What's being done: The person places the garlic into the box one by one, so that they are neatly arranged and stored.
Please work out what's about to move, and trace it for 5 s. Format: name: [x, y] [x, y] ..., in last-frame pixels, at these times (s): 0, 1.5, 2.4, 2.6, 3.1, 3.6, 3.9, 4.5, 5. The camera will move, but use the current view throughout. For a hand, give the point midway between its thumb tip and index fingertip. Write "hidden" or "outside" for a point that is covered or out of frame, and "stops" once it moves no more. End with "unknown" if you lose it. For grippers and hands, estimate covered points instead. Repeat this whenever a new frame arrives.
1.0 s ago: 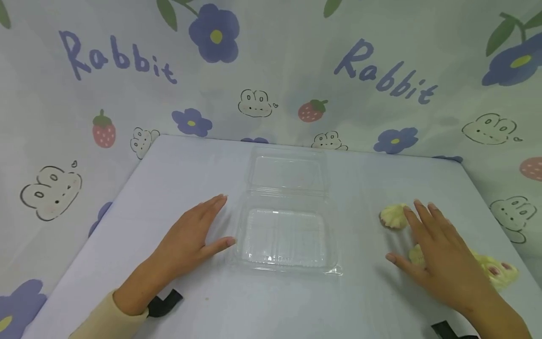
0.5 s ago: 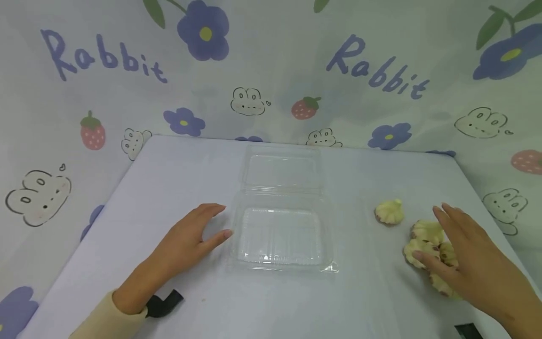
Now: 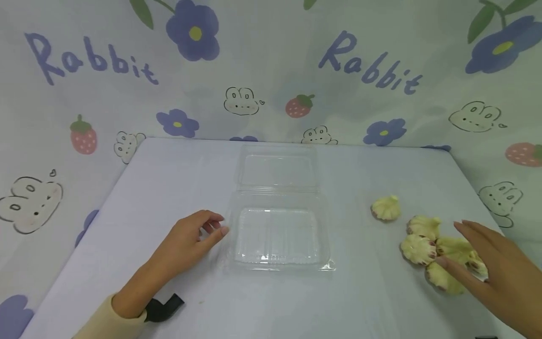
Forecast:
cream garlic bulb: [442, 278] [447, 278] [445, 277] [447, 275] [449, 271] [439, 258] [420, 243] [380, 216] [344, 201]
left hand: [219, 227] [220, 237] stops
right hand: [447, 243] [454, 290] [456, 293] [456, 289] [456, 290] [444, 269] [430, 256] [390, 225] [352, 208]

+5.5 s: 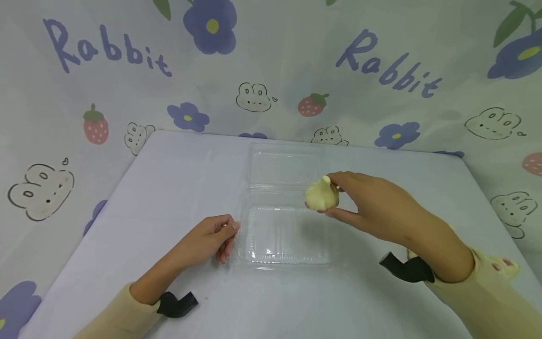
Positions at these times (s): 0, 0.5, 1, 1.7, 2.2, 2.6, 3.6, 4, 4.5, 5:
cream garlic bulb: [321, 196] [287, 199] [266, 208] [260, 211] [262, 214] stops
right hand: [326, 200] [287, 202] [262, 210] [258, 216] [264, 216] [269, 216] [323, 203] [358, 203] [400, 202] [407, 211]

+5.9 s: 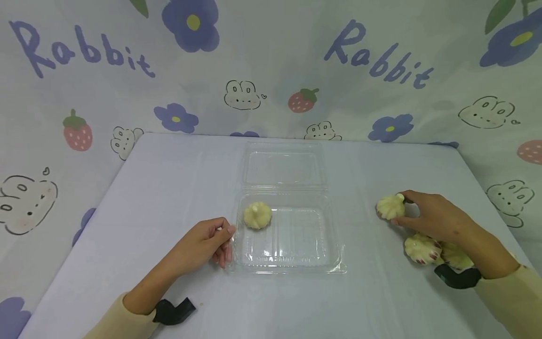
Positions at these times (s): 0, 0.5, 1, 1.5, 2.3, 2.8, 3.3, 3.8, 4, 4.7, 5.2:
cream garlic bulb: [390, 207] [389, 207] [389, 208] [388, 206] [387, 205] [390, 198] [389, 192] [377, 193] [366, 199] [323, 214] [291, 226]
right hand: [392, 211] [393, 211] [394, 212] [393, 211] [389, 213] [394, 209] [390, 198] [377, 198] [366, 204] [324, 218] [292, 232]

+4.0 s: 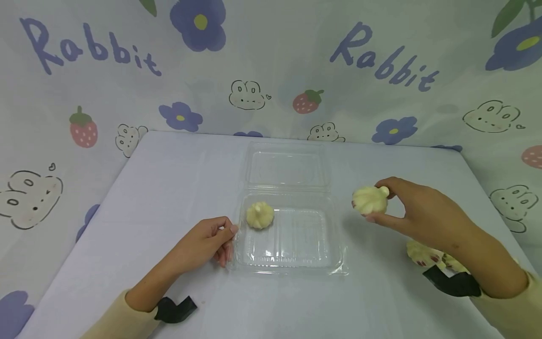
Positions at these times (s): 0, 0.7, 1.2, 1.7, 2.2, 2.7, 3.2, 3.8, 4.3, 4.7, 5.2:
cream garlic bulb: [370, 201] [328, 214] [296, 226] [274, 237] [263, 246] stops
right hand: [370, 206] [328, 218] [295, 233] [273, 241] [261, 249] [256, 250] [256, 251] [265, 242] [298, 238] [338, 245] [395, 252]

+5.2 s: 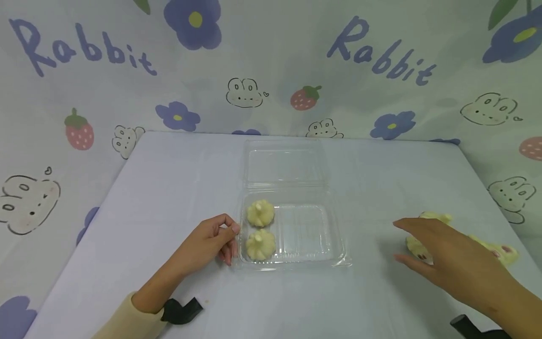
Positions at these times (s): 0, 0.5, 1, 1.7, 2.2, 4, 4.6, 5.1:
cream garlic bulb with purple spots: [417, 248] [426, 245] [418, 249] [403, 234] [403, 235] [414, 242] [414, 231] [399, 216]
right hand: [396, 247] [427, 255] [426, 256] [417, 239] [412, 241] [420, 248] [420, 239] [404, 223]

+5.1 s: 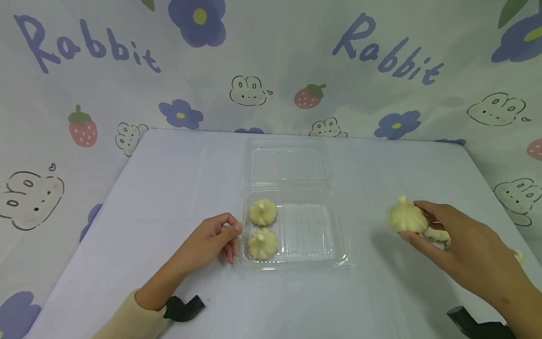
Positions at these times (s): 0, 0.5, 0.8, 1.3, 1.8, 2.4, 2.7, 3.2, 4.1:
cream garlic bulb with purple spots: [407, 218] [377, 208] [361, 203] [325, 206] [301, 208] [291, 210] stops
right hand: [409, 224] [378, 214] [362, 208] [322, 211] [301, 213] [291, 213] [292, 213] [293, 214] [299, 211]

